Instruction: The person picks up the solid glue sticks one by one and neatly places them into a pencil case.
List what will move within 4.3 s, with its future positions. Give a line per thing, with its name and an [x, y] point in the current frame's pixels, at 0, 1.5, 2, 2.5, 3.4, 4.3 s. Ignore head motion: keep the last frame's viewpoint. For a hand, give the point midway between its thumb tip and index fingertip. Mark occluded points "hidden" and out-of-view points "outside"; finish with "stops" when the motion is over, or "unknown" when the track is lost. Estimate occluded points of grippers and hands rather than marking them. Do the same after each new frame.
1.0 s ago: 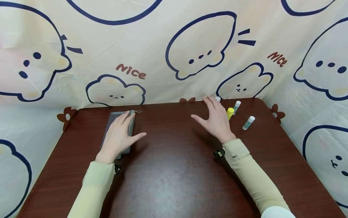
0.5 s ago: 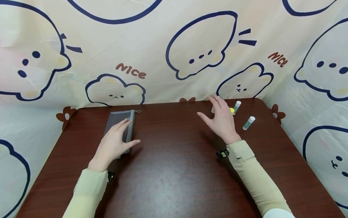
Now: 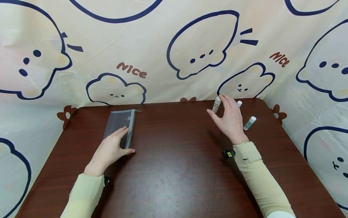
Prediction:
gray mesh pencil case: [119, 129] [119, 126] [126, 123] [133, 121] [147, 120] [151, 119]
yellow glue stick: [231, 115] [231, 115] [231, 115] [228, 116] [226, 117] [223, 114]
left hand: [128, 139] [123, 142] [128, 136] [135, 133] [149, 134] [154, 136]
right hand: [210, 103] [227, 112] [228, 114] [228, 115] [225, 115] [222, 113]

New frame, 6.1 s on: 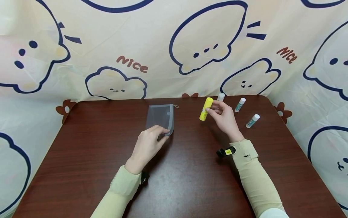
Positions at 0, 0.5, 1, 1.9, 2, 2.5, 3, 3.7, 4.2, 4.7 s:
yellow glue stick: [206, 109] [200, 109] [197, 111] [189, 115] [188, 116] [185, 117] [180, 118] [177, 120] [175, 121] [156, 120]
right hand: [204, 106] [198, 105] [195, 106] [187, 111] [186, 111] [182, 113] [179, 113] [176, 115] stops

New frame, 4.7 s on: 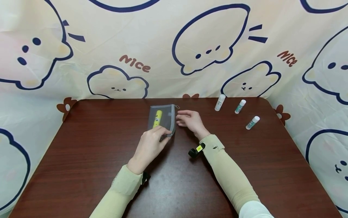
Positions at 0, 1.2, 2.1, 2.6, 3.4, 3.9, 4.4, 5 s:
right hand: [175, 114] [185, 107] [197, 102] [203, 101] [211, 100] [216, 98] [220, 98] [221, 99]

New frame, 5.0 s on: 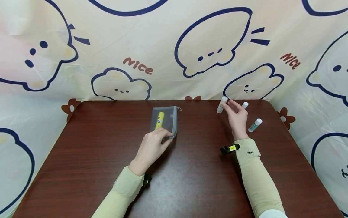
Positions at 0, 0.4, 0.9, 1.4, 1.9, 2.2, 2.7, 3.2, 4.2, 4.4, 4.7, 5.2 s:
right hand: [223, 101] [223, 102] [220, 102] [218, 102] [219, 103] [219, 103] [218, 103] [217, 102] [217, 101] [216, 101] [214, 101] [212, 101]

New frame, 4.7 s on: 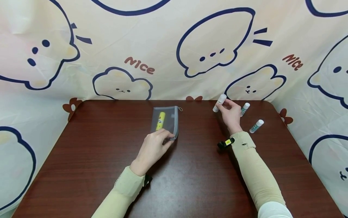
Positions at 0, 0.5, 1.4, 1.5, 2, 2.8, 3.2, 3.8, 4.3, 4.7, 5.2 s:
white glue stick: [220, 103] [218, 103] [216, 103] [216, 103] [214, 104] [212, 104] [210, 105] [207, 104] [203, 106] [202, 107] [199, 108]
right hand: [215, 101] [213, 101] [213, 101] [213, 101] [211, 101] [209, 101] [207, 102] [204, 102] [200, 103] [198, 105] [196, 106]

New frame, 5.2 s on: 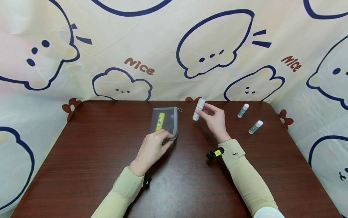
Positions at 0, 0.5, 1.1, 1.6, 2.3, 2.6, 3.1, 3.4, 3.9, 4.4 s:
white glue stick: [199, 109] [197, 111] [195, 113] [194, 114] [191, 115] [190, 116] [189, 117] [188, 117] [188, 118] [186, 119]
right hand: [196, 107] [194, 108] [192, 110] [191, 111] [189, 113] [187, 113] [186, 114] [185, 114] [185, 115] [182, 115]

